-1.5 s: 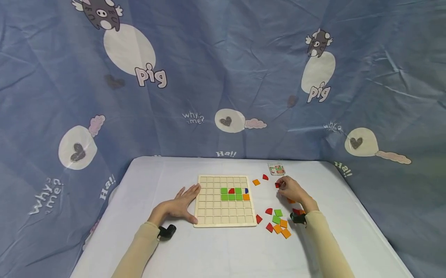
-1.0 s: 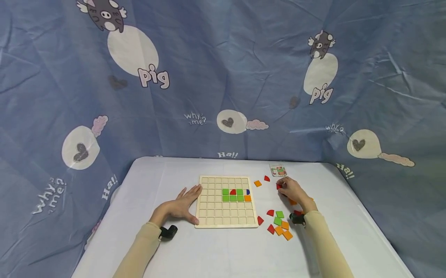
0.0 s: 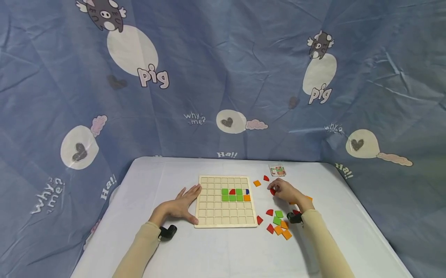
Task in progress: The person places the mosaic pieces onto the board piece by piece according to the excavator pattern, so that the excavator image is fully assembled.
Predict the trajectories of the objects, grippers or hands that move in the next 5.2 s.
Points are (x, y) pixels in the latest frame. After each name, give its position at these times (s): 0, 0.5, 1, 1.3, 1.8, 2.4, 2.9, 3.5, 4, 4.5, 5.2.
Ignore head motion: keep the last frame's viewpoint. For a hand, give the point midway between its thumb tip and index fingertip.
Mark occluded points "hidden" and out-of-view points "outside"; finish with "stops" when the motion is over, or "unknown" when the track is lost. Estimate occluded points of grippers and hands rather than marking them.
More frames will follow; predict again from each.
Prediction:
red quarter-circle mosaic piece: (273, 192) (272, 191) (250, 196) (232, 202) (226, 204) stops
orange square mosaic piece: (257, 183) (257, 183) (257, 183) (257, 183) (257, 183) (257, 183) (257, 183) (257, 183) (255, 185) (237, 202) (232, 205)
right hand: (268, 191) (268, 192) (247, 197) (229, 203) (221, 204) (221, 205) (243, 184) (253, 184) (249, 186) (233, 202) (228, 206)

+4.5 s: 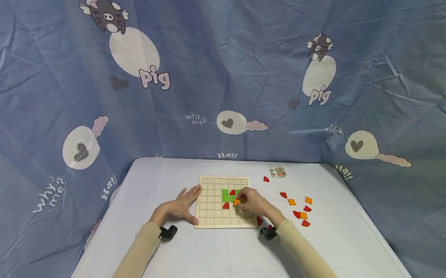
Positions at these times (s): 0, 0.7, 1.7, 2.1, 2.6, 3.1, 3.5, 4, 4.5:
orange square mosaic piece: (292, 202) (292, 202) (292, 202) (292, 201) (280, 202) (248, 206) (241, 206) stops
right hand: (233, 203) (228, 206) (288, 203) (288, 204) (274, 203) (243, 207) (237, 207) (236, 206) (253, 196)

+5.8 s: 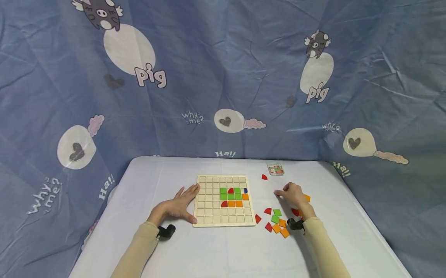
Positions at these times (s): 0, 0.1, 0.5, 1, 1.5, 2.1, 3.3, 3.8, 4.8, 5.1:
red quarter-circle mosaic piece: (280, 194) (281, 194) (280, 190) (251, 200) (247, 203) stops
red quarter-circle mosaic piece: (264, 177) (264, 177) (264, 177) (264, 177) (264, 177) (264, 177) (263, 178) (263, 181) (255, 196) (249, 209)
right hand: (276, 192) (275, 193) (272, 193) (245, 203) (241, 204) (241, 204) (260, 178) (261, 179) (249, 198) (243, 210)

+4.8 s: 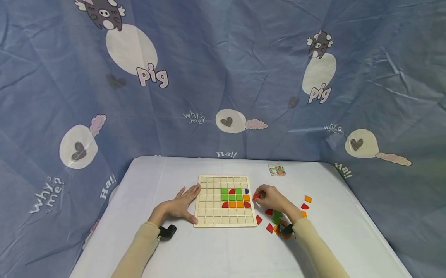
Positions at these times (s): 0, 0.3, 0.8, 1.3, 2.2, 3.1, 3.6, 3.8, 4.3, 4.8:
red quarter-circle mosaic piece: (256, 197) (250, 209) stops
orange square mosaic piece: (308, 199) (308, 199) (308, 199) (308, 199) (308, 199) (307, 199) (308, 199) (308, 199) (294, 199) (248, 210)
right hand: (250, 198) (245, 210) (243, 211) (243, 212) (251, 206) (303, 204) (304, 201) (304, 201) (288, 200) (245, 210)

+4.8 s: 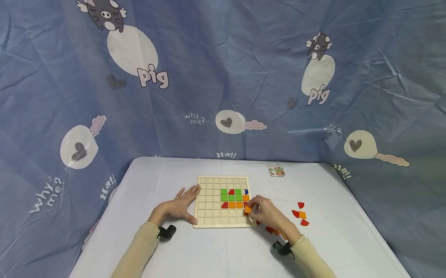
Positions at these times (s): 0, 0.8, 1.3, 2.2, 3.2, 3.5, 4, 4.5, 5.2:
orange square mosaic piece: (302, 215) (302, 215) (302, 215) (303, 215) (300, 213) (282, 207) (239, 210) (232, 213) (233, 212)
right hand: (244, 211) (236, 212) (236, 212) (297, 217) (294, 214) (276, 209) (235, 212) (227, 213) (234, 207)

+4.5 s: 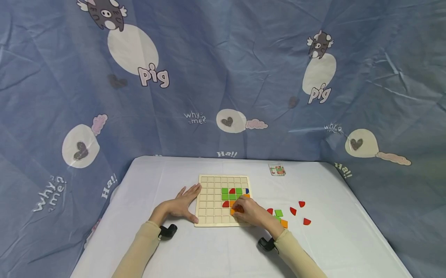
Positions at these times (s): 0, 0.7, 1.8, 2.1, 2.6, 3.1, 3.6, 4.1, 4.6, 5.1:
red quarter-circle mosaic piece: (293, 211) (293, 211) (293, 211) (293, 211) (293, 211) (294, 210) (293, 209) (280, 203) (236, 205) (225, 210)
right hand: (228, 212) (235, 206) (244, 211) (244, 211) (253, 208) (287, 213) (287, 211) (273, 205) (231, 207) (221, 212)

